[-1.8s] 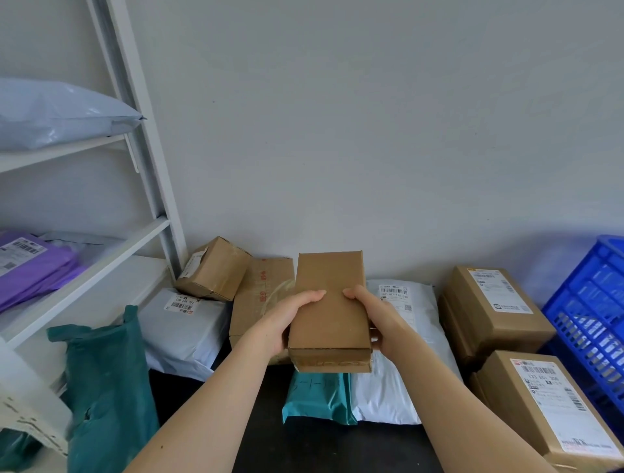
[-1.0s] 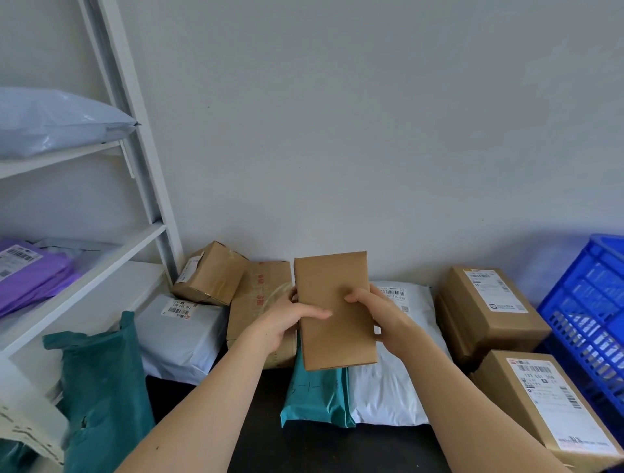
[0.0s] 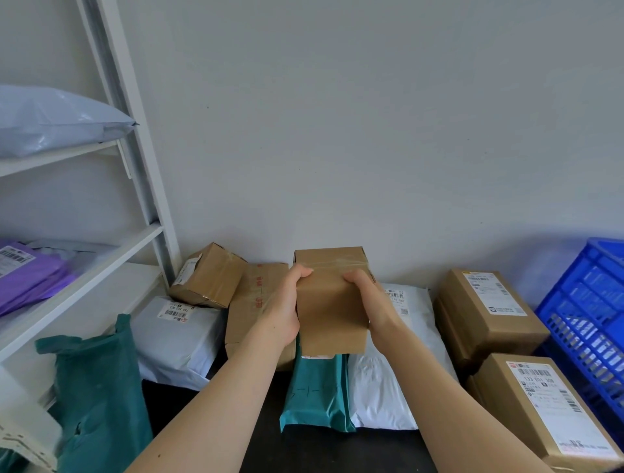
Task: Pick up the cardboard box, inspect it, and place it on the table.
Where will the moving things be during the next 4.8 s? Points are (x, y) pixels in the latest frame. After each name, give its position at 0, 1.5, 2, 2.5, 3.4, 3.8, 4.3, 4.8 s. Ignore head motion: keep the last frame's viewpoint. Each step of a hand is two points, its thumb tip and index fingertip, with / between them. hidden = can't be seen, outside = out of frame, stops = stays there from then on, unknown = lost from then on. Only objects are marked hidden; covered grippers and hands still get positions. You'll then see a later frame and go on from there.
small brown cardboard box: (331, 301) (333, 313) (328, 305) (324, 302) (339, 299) (346, 293) (342, 289) (329, 297)
left hand: (314, 271)/(321, 278) (337, 303)/(305, 272) (313, 283)/(309, 295) (301, 270)/(309, 295) (337, 308)/(314, 257) (347, 306)/(321, 250) (319, 269)/(291, 255) (329, 274)/(321, 279)
right hand: (342, 274)/(345, 273) (362, 267)/(361, 282) (343, 283)/(349, 274) (326, 318)/(335, 271) (340, 301)/(359, 267) (364, 266)/(364, 267) (375, 271)/(363, 279) (357, 274)/(345, 295)

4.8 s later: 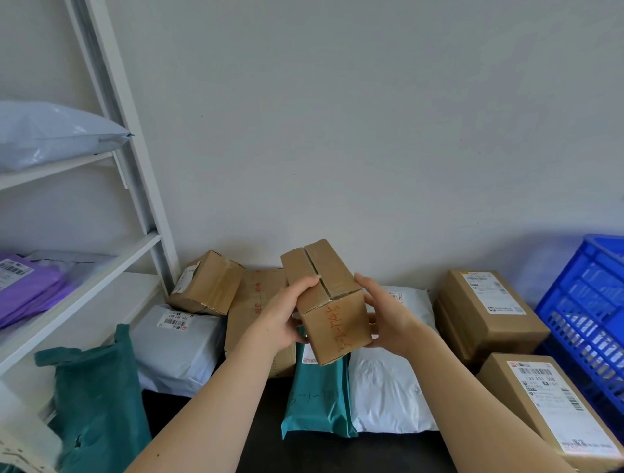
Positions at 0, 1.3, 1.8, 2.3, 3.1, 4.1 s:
left hand: (326, 278)/(319, 283) (298, 279)/(309, 288) (306, 291)/(306, 288) (307, 289)/(307, 288) (312, 277)/(310, 290) (329, 320)/(307, 274)
right hand: (354, 277)/(343, 298) (362, 305)/(351, 303) (331, 300)/(342, 300) (336, 301)/(341, 299) (360, 301)/(353, 301) (361, 319)/(353, 287)

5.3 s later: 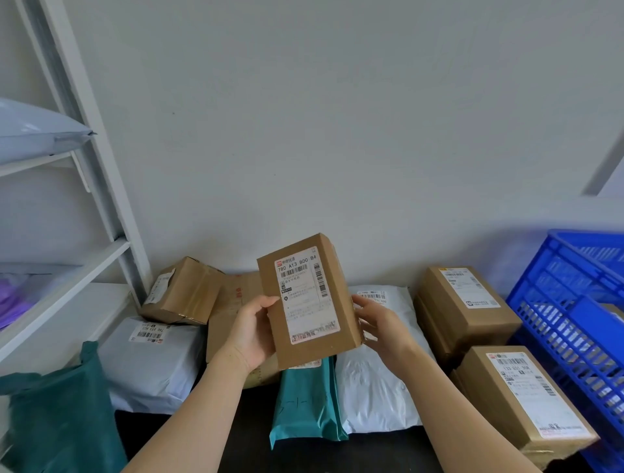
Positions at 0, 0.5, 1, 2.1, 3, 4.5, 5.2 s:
small brown cardboard box: (309, 301) (310, 302) (325, 311) (326, 311) (321, 316) (329, 303) (375, 286)
left hand: (283, 299)/(295, 291) (275, 291)/(291, 300) (310, 282)/(306, 293) (313, 284)/(310, 296) (298, 278)/(307, 304) (291, 291)/(296, 287) (358, 279)/(374, 284)
right hand: (355, 312)/(347, 297) (345, 301)/(336, 292) (353, 304)/(353, 289) (333, 300)/(346, 305) (346, 309)/(350, 314) (353, 299)/(351, 291) (393, 279)/(403, 282)

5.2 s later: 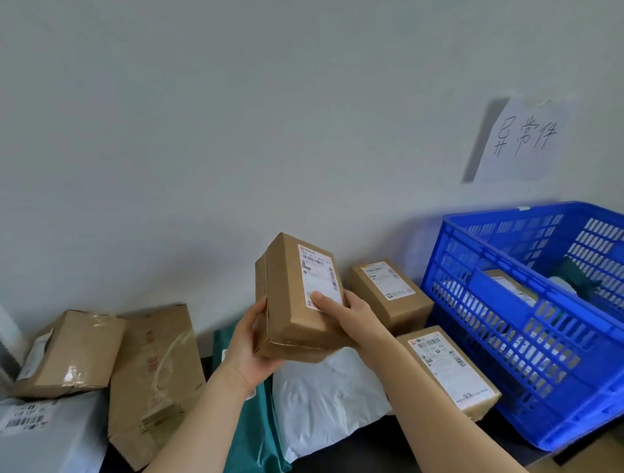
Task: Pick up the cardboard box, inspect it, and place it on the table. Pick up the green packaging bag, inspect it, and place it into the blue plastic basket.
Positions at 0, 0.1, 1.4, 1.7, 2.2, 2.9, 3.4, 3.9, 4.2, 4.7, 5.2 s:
small brown cardboard box: (301, 297) (319, 287) (390, 265) (396, 263) stops
torn green packaging bag: outside outside outside outside outside outside outside outside outside (145, 386) (193, 338)
left hand: (274, 298)/(293, 299) (293, 287)/(293, 283) (370, 257)/(354, 254) (310, 290)/(307, 279) (195, 335)/(197, 318) (23, 420)/(35, 398) outside outside (24, 459)/(65, 414) (67, 364)/outside (117, 319)/(162, 309)
right hand: (307, 293)/(322, 291) (332, 283)/(344, 273) (400, 242)/(392, 233) (338, 268)/(325, 263) (222, 329)/(204, 327) (67, 434)/(40, 435) outside outside (91, 428)/(93, 436) (189, 326)/(186, 334) (240, 317)/(238, 329)

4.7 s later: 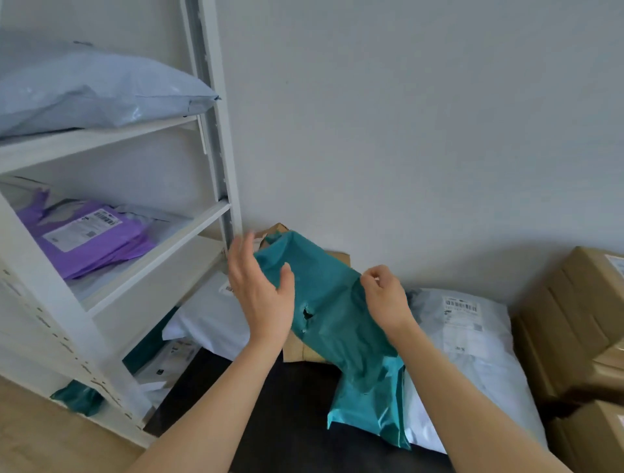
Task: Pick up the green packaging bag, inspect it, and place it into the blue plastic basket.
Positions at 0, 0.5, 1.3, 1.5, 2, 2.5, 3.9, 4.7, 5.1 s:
torn green packaging bag: (328, 307) (370, 286) (409, 314) (406, 314) (427, 263) (433, 276) (436, 282) (420, 277) (428, 275)
left hand: (284, 265)/(251, 234) (322, 245)/(348, 251) (414, 262)/(402, 254) (411, 226)/(400, 237) (398, 193)/(394, 207) (403, 226)/(396, 249) (419, 235)/(422, 233) (389, 209)/(394, 208) (391, 204)/(396, 200)
right hand: (367, 275)/(361, 281) (413, 287)/(409, 298) (426, 290)/(419, 281) (425, 288)/(418, 275) (461, 219)/(450, 236) (490, 246)/(505, 269) (525, 245)/(513, 266) (484, 234)/(487, 246) (506, 223)/(506, 242)

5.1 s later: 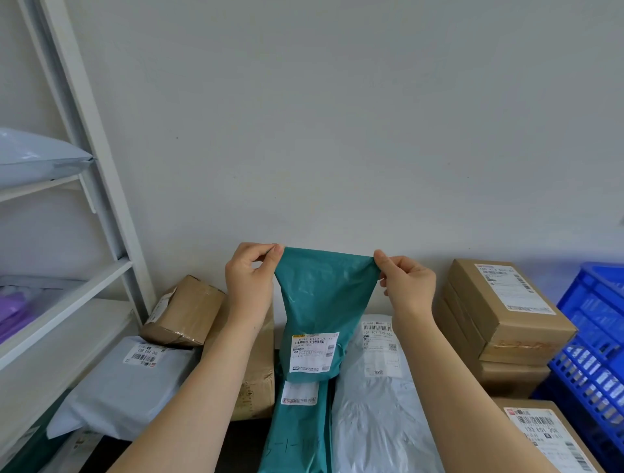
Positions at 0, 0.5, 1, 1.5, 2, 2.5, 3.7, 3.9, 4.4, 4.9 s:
torn green packaging bag: (321, 310) (328, 312) (333, 310) (321, 316) (317, 318) (333, 306) (360, 300) (356, 299) (348, 310) (331, 306)
left hand: (278, 247)/(281, 244) (296, 244)/(301, 244) (296, 247)/(306, 248) (319, 263)/(324, 263) (316, 263)/(321, 265) (306, 259)/(307, 250) (302, 339)/(299, 333) (305, 345)/(301, 334) (257, 304)/(258, 304) (230, 287)/(235, 288)
right hand: (377, 252)/(377, 270) (384, 242)/(388, 227) (356, 239)/(343, 239) (359, 228)/(345, 229) (353, 248)/(343, 240) (394, 243)/(385, 252) (418, 248)/(411, 262) (419, 249)/(411, 261) (444, 279)/(431, 281) (423, 281)/(413, 283)

